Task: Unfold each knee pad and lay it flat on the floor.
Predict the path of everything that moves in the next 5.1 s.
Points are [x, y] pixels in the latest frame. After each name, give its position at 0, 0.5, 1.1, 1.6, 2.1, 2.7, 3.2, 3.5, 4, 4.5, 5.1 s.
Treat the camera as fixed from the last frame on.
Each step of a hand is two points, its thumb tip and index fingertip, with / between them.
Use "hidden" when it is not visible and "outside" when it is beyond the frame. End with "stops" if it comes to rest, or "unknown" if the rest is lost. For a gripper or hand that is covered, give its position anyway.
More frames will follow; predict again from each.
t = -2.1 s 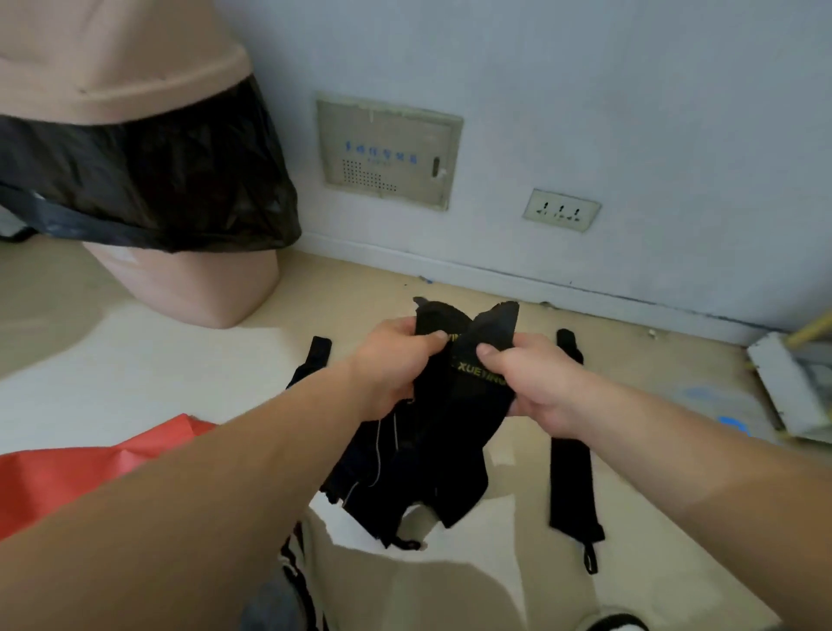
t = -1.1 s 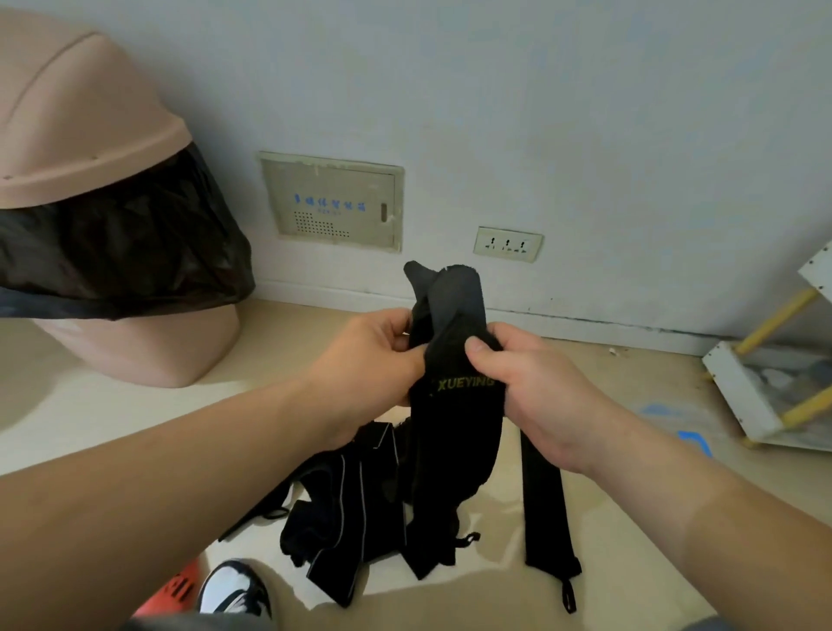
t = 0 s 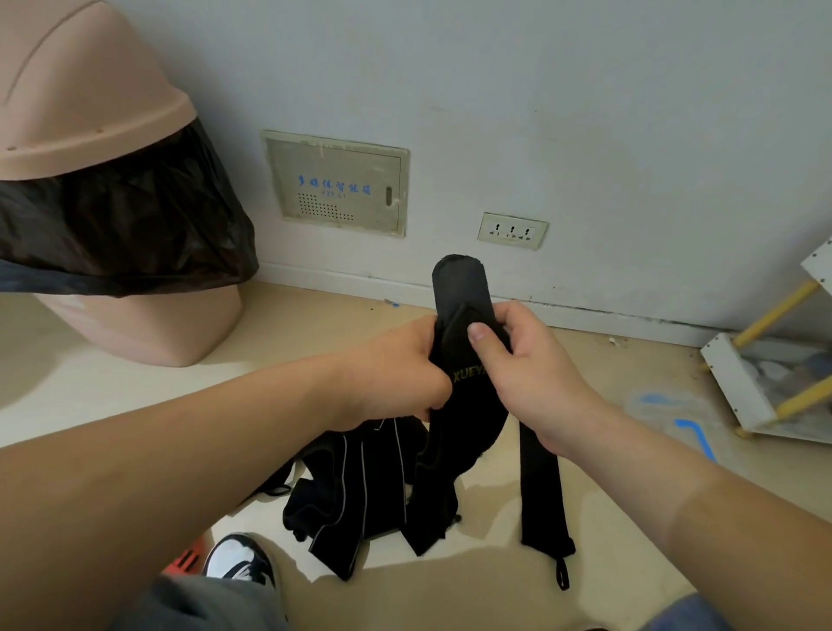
pair of black XUEYING wraps: [464, 410] [476, 393] [480, 397] [497, 459] [520, 438] [502, 452] [486, 440] [487, 448] [522, 453] [506, 401] [506, 401]
left hand: [436, 390]/[473, 363] [479, 375]/[491, 377] [482, 345]/[495, 339] [537, 413]/[533, 408] [526, 439]/[528, 437] [506, 478]/[508, 467] [482, 473]/[470, 452] [490, 480]/[460, 440] [506, 471]/[501, 453] [358, 451]/[363, 442] [340, 466]/[327, 451]
right hand: [472, 321]/[465, 317] [528, 260]/[503, 275] [481, 306]/[459, 329] [536, 322]/[526, 315] [545, 414]/[540, 355] [514, 394]/[521, 374] [510, 444]/[513, 416] [548, 463]/[536, 420] [500, 424]/[502, 414] [397, 411]/[405, 415] [367, 440]/[382, 425]

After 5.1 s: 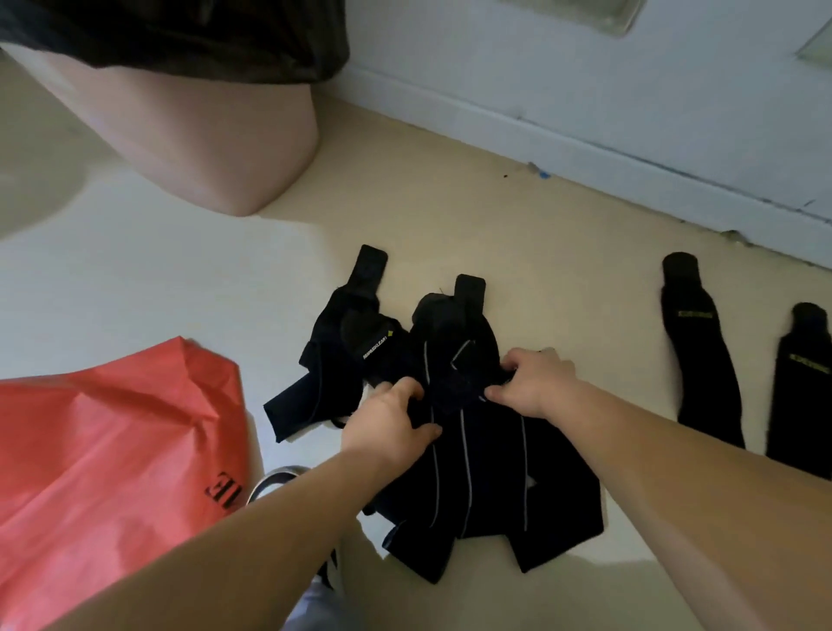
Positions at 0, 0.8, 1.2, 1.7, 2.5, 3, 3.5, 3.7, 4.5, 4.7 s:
pair of black wraps with gray edging: [468, 462] [484, 430] [495, 432] [488, 442] [487, 451] [490, 457] [487, 466] [489, 471] [490, 441] [490, 439]
left hand: [439, 423]/[420, 392] [450, 396]/[435, 395] [464, 430]/[467, 419] [449, 374]/[462, 376] [430, 373]/[435, 359] [431, 363]/[441, 378] [431, 363]/[433, 378] [423, 370]/[434, 371] [435, 343]/[438, 346] [468, 331]/[457, 334]
right hand: [481, 390]/[502, 366] [504, 355]/[498, 355] [522, 366]/[499, 355] [463, 339]/[461, 356] [484, 335]/[476, 353] [470, 344]/[471, 347] [468, 364]/[469, 377] [494, 426]/[477, 389] [468, 323]/[466, 336] [460, 320]/[469, 328]

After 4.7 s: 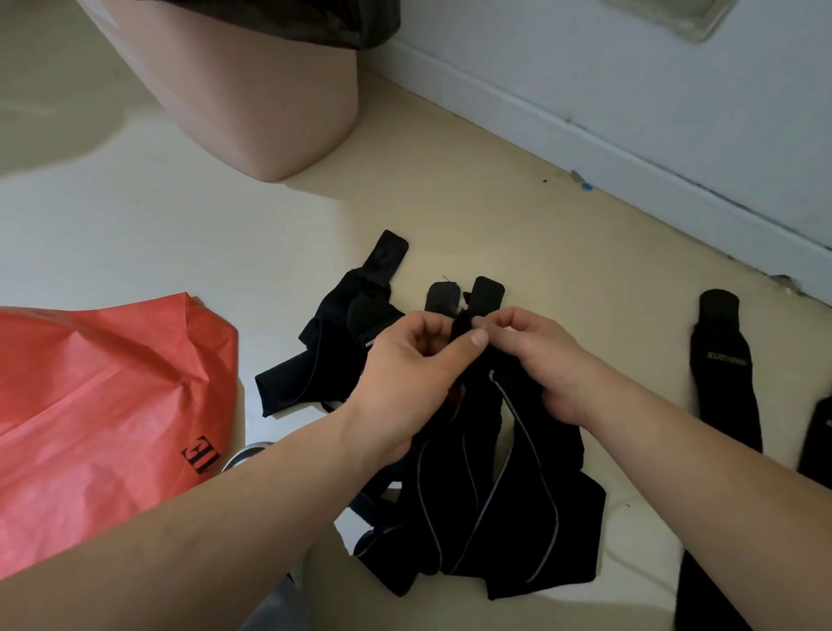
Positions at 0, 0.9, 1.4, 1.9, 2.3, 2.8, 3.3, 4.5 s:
pair of black wraps with gray edging: [478, 455] [479, 442] [479, 441] [478, 441] [480, 443] [467, 433] [513, 402] [471, 404]
left hand: [475, 335]/[464, 336] [421, 323]/[440, 319] [452, 318]/[473, 316] [433, 316]/[458, 309] [445, 316]/[463, 320] [411, 289]/[428, 296] [535, 389]/[537, 381] [455, 365]/[458, 355]
right hand: [470, 323]/[478, 333] [481, 323]/[482, 326] [462, 313]/[462, 310] [460, 312]/[444, 311] [465, 295]/[466, 281] [460, 321]/[445, 302] [552, 280]/[540, 285] [497, 344]/[476, 373]

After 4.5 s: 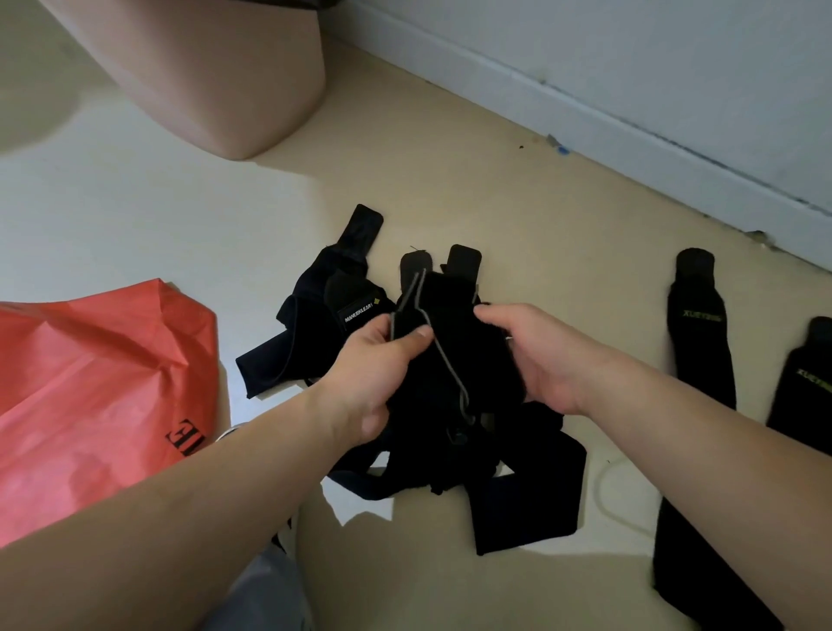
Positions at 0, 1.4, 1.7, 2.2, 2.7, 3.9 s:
pair of black wraps with gray edging: [449, 371] [637, 403] outside outside [771, 439] [718, 438]
left hand: [431, 333]/[434, 324] [545, 397]/[558, 395] [664, 444]/[666, 427] [665, 492]/[656, 489] [648, 448]/[644, 433] [563, 490]/[576, 451]
right hand: [472, 311]/[453, 341] [527, 303]/[492, 305] [634, 306]/[610, 264] [662, 329]/[663, 294] [624, 414]/[633, 453] [616, 382]/[640, 343]

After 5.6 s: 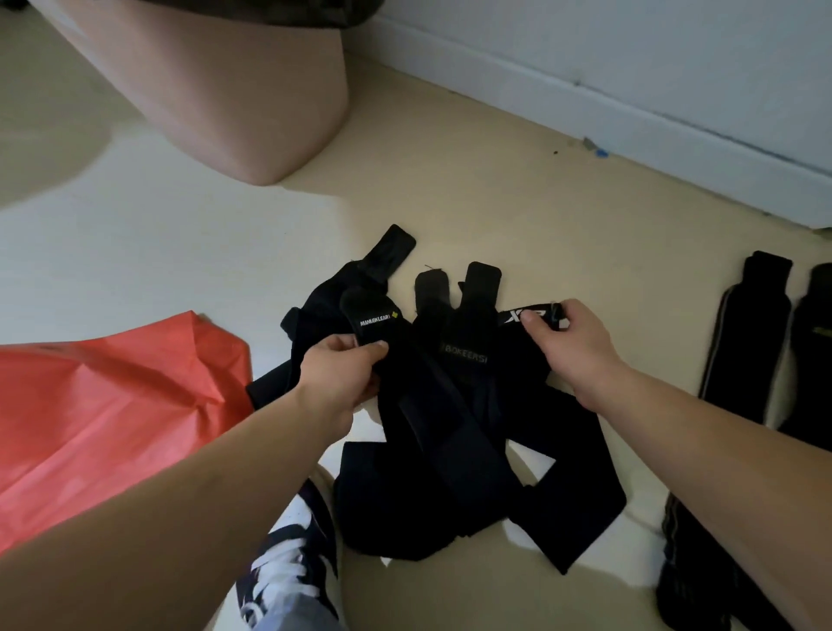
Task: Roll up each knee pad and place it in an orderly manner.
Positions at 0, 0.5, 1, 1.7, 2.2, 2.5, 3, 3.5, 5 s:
black XTEP wrap: [572, 436] [576, 433] [602, 502] stops
black MANUEKLEAR wrap: [439, 423] [457, 432] [477, 439] [476, 439] [530, 440] [484, 421] [517, 420] [543, 421] [549, 436]
black BOKEERSI wrap: [471, 367] [471, 367] [471, 367] [471, 367] [471, 367] [444, 402] [471, 434] [501, 428] [511, 422]
black JINCYO wrap: hidden hidden [394, 376] [403, 398] [402, 396] [400, 317] stops
black JINCYO wrap: [432, 312] [432, 312] [432, 312] [432, 312] [432, 312] [432, 312] [432, 312] [432, 312] [485, 390]
left hand: [386, 346]/[375, 345] [433, 414]/[426, 357] [459, 432]/[471, 393] [391, 407]/[389, 349] [404, 377]/[398, 332] [449, 390]/[427, 349] [486, 417]/[495, 389] [512, 432]/[516, 389] [525, 422]/[517, 422]
right hand: [527, 311]/[536, 317] [539, 310]/[544, 312] [447, 361]/[457, 384] [488, 385]/[473, 368] [544, 396]/[515, 381] [516, 370]/[502, 354] [526, 356]/[509, 341] [551, 351]/[535, 335] [555, 373]/[532, 355]

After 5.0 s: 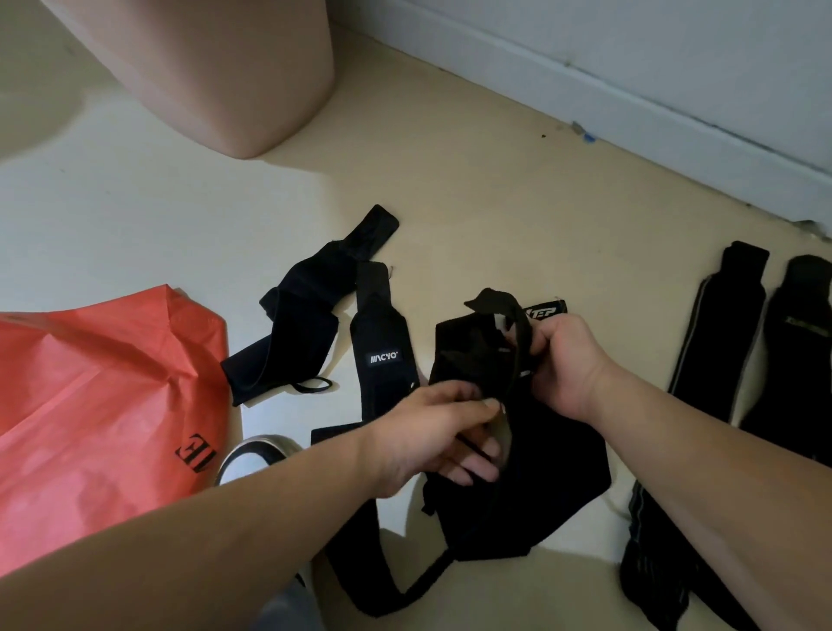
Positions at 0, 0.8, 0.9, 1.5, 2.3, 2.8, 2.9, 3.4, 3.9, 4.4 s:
black MANUEKLEAR wrap: [523, 416] [506, 462] [486, 458] [489, 439] [483, 429] [475, 424] [473, 425] [481, 430] [460, 418] [495, 340]
black BOKEERSI wrap: [487, 403] [425, 482] [430, 485] [438, 441] [421, 444] [426, 453] [425, 453] [445, 450] [425, 452] [473, 383]
black JINCYO wrap: [462, 371] [421, 391] [422, 393] [372, 344] [349, 316] stops
left hand: [497, 401]/[490, 402] [399, 362]/[422, 380] [408, 357]/[436, 374] [326, 291]/[348, 302] [412, 339]/[425, 326] [425, 358]/[426, 308] [421, 354]/[419, 306] [449, 373]/[458, 309] [429, 327]/[444, 321] [523, 367]/[534, 374]
right hand: [529, 353]/[508, 335] [510, 396]/[478, 377] [495, 392]/[470, 372] [467, 378]/[453, 356] [485, 349]/[458, 337] [462, 317]/[461, 324] [460, 318]/[459, 319] [472, 320]/[453, 337] [442, 328]/[429, 339] [507, 236]/[492, 251]

